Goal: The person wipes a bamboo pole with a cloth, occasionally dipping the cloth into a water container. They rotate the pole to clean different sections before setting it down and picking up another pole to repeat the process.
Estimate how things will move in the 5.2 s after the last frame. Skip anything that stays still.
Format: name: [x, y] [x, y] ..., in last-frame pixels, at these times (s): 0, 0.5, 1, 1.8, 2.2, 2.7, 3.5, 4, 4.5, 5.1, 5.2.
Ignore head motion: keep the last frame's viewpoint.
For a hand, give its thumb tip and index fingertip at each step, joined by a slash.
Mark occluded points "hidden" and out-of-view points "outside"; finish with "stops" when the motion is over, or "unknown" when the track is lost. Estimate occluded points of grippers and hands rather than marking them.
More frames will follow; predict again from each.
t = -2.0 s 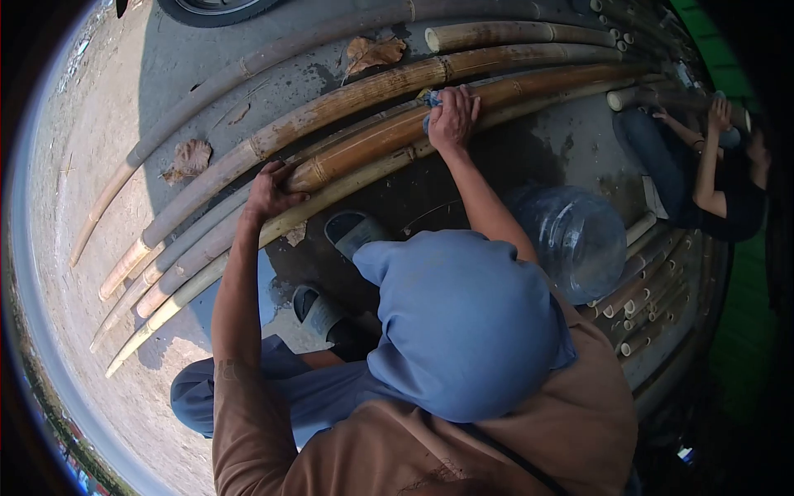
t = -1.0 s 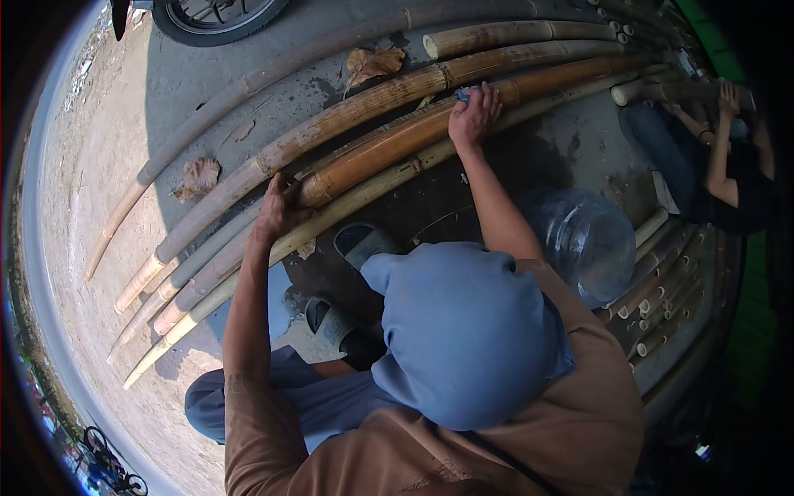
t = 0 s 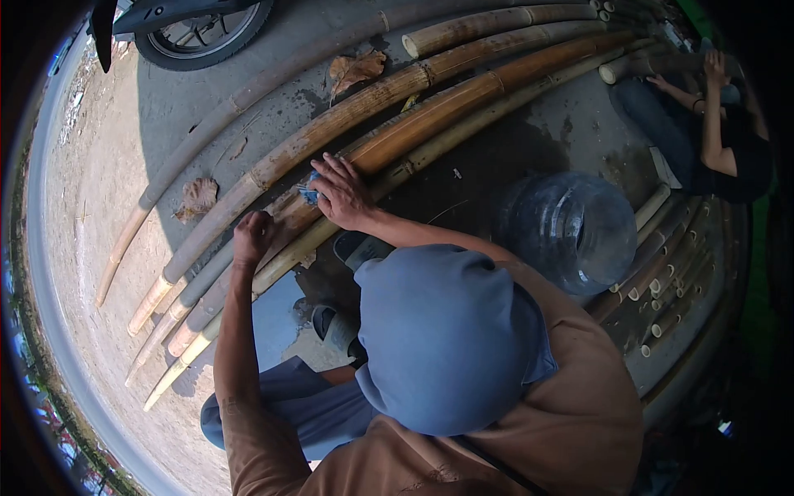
thick golden-brown bamboo pole: [413, 128] [399, 141] [419, 122] [440, 102] [440, 78] [445, 78] [394, 116] [403, 113] [368, 133] [403, 105] [405, 105]
blue cloth: [311, 188] [434, 101] [348, 166] [417, 116] [471, 45] [609, 219] [632, 210] [646, 204] [611, 104] [490, 52] [496, 61]
left hand: [275, 225]/[266, 214] [257, 288]/[240, 248] [236, 308]/[220, 275] [250, 281]/[242, 256] [298, 225]/[285, 193] [314, 210]/[302, 184] [295, 237]/[269, 209] [289, 247]/[261, 223] [283, 237]/[257, 215] [290, 256]/[253, 229] [290, 254]/[254, 227]
right hand: [322, 191]/[320, 179] [435, 102]/[440, 92] [380, 183]/[352, 150] [443, 130]/[420, 98] [486, 56]/[481, 25] [613, 250]/[609, 216] [561, 209]/[561, 196] [648, 199]/[653, 189] [611, 88]/[608, 78] [491, 39]/[512, 37] [492, 47]/[509, 47]

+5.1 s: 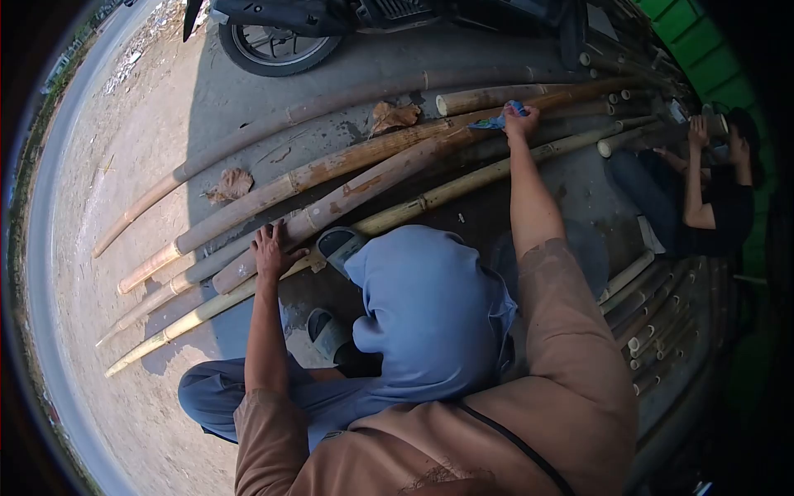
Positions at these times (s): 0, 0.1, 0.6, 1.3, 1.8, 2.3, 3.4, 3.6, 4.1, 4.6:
thick golden-brown bamboo pole: [428, 150] [429, 150] [431, 151] [436, 149] [434, 149] [446, 144] [399, 184] [397, 183] [384, 187] [383, 187]
blue cloth: [502, 118] [507, 127] [482, 141] [478, 145] [500, 126] [440, 135] [399, 170] [414, 166] [377, 182] [344, 199]
right hand: [505, 107]/[522, 107] [506, 115]/[519, 117] [488, 133]/[492, 130] [491, 134]/[493, 134] [502, 123]/[504, 124] [434, 136]/[446, 128] [384, 174]/[388, 167] [400, 167]/[403, 160] [381, 190]/[375, 181] [357, 208]/[349, 205]

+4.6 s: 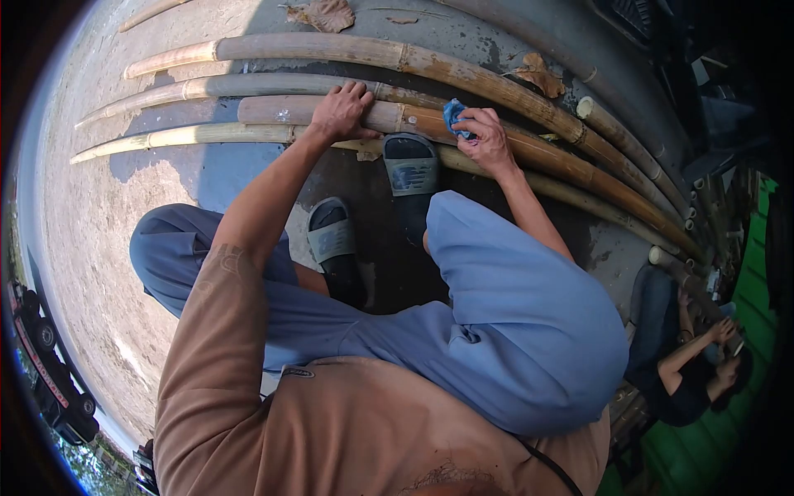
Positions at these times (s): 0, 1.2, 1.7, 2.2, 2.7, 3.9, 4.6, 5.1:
thick golden-brown bamboo pole: [499, 138] [506, 141] [504, 138] [504, 141] [504, 140] [507, 144] [500, 141] [510, 154]
blue cloth: [455, 118] [470, 117] [479, 118] [426, 110] [447, 119] [555, 153] [522, 140] [526, 148]
left hand: [375, 137]/[365, 102] [391, 144]/[373, 103] [382, 136]/[371, 103] [390, 151]/[398, 141] [365, 127]/[354, 95] [349, 132]/[333, 94] [349, 129]/[331, 94] [346, 138]/[328, 108]
right hand: [461, 137]/[457, 128] [468, 128]/[467, 121] [473, 124]/[473, 117] [424, 125]/[423, 117] [446, 137]/[444, 131] [541, 143]/[553, 140] [508, 136]/[522, 125] [525, 144]/[541, 135]

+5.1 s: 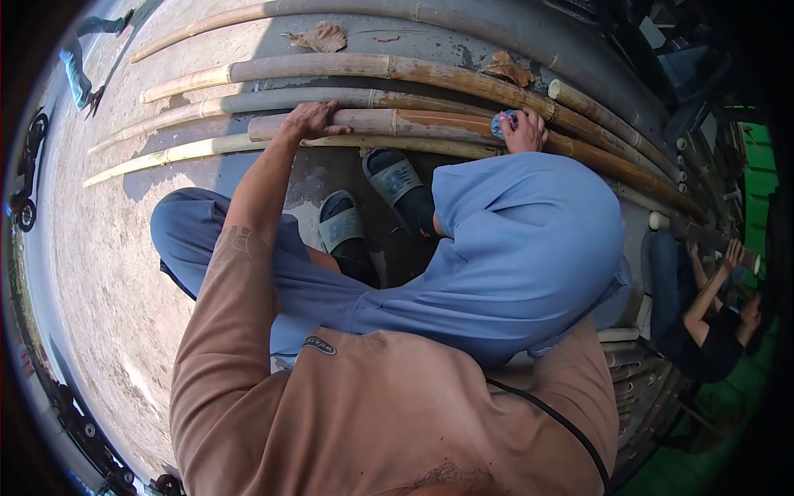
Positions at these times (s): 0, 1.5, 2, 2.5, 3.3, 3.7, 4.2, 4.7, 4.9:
thick golden-brown bamboo pole: [490, 129] [511, 139] [510, 138] [508, 136] [517, 140] [524, 143] stops
blue cloth: [504, 124] [576, 144] [581, 153] [561, 147] [464, 126] [514, 131] [531, 132] [474, 122] [529, 133]
left hand: [349, 131]/[331, 111] [348, 126]/[331, 113] [346, 124]/[325, 115] [346, 125]/[323, 115] [344, 124]/[330, 111] [357, 139]/[349, 109] stops
right hand: [502, 119]/[514, 111] [576, 142]/[586, 141] [577, 151]/[591, 155] [555, 144]/[572, 149] [422, 121]/[429, 107] [494, 122]/[508, 115] [518, 127]/[528, 120] [448, 122]/[456, 110] [509, 125]/[519, 122]

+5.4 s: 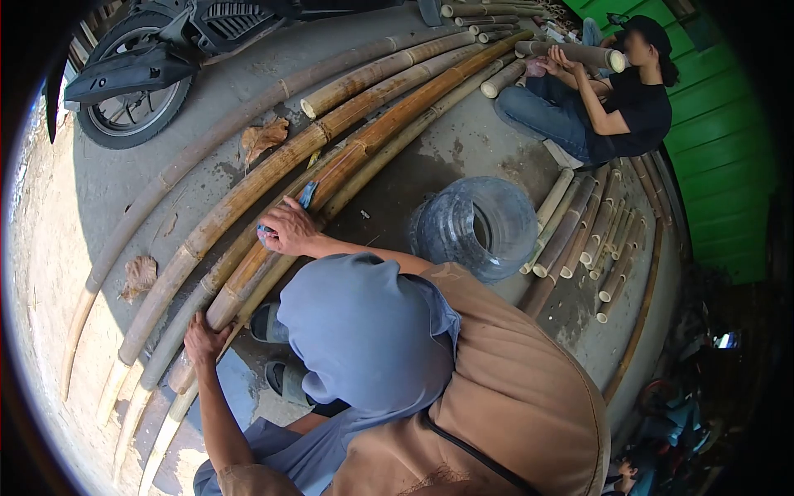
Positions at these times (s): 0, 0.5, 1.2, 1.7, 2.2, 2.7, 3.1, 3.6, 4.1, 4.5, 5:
thick golden-brown bamboo pole: [325, 182] [326, 182] [325, 183] [326, 183] [325, 182] [325, 180] [327, 181] [327, 180] [327, 178] [326, 182] [307, 203]
blue cloth: [285, 215] [259, 250] [266, 238] [296, 206] [328, 171] [293, 195] [241, 263] [303, 191] [300, 192] [242, 266] [258, 244]
right hand: [267, 237]/[264, 223] [245, 279]/[238, 264] [249, 268]/[244, 253] [272, 226]/[274, 214] [304, 183]/[310, 175] [285, 208]/[288, 197] [238, 281]/[235, 268] [281, 211]/[285, 201] [283, 204]/[289, 197] [232, 295]/[228, 279] [250, 254]/[249, 242]

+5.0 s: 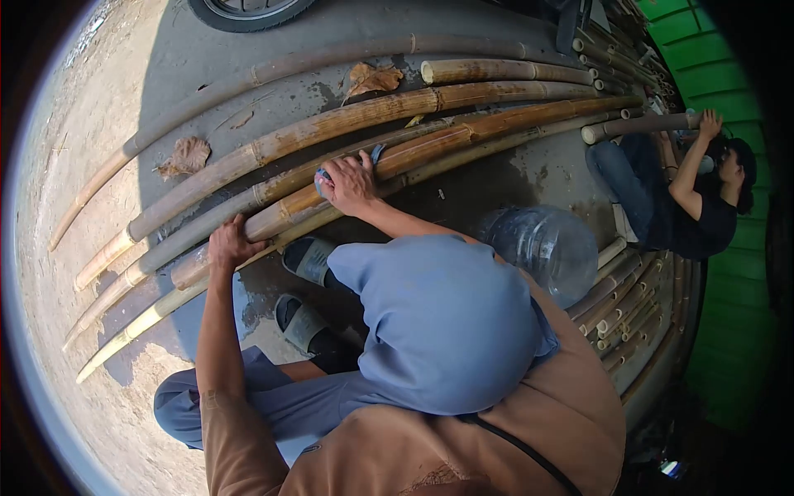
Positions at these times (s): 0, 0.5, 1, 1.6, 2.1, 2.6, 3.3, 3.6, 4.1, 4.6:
thick golden-brown bamboo pole: [399, 159] [402, 155] [407, 162] [404, 159] [390, 173] [394, 174] stops
blue cloth: [335, 176] [425, 138] [409, 146] [396, 151] [309, 199] [298, 207] [303, 208] [457, 132] [458, 142] [467, 137]
left hand: [266, 244]/[242, 221] [265, 245]/[245, 223] [261, 251]/[246, 227] [264, 248]/[252, 221] [269, 252]/[259, 225] stops
right hand: [322, 182]/[327, 170] [416, 142]/[420, 131] [399, 150]/[404, 137] [389, 160]/[391, 143] [313, 210]/[305, 191] [295, 224]/[290, 206] [308, 209]/[308, 198] [454, 134]/[460, 126] [451, 150]/[458, 139] [461, 142]/[471, 132]

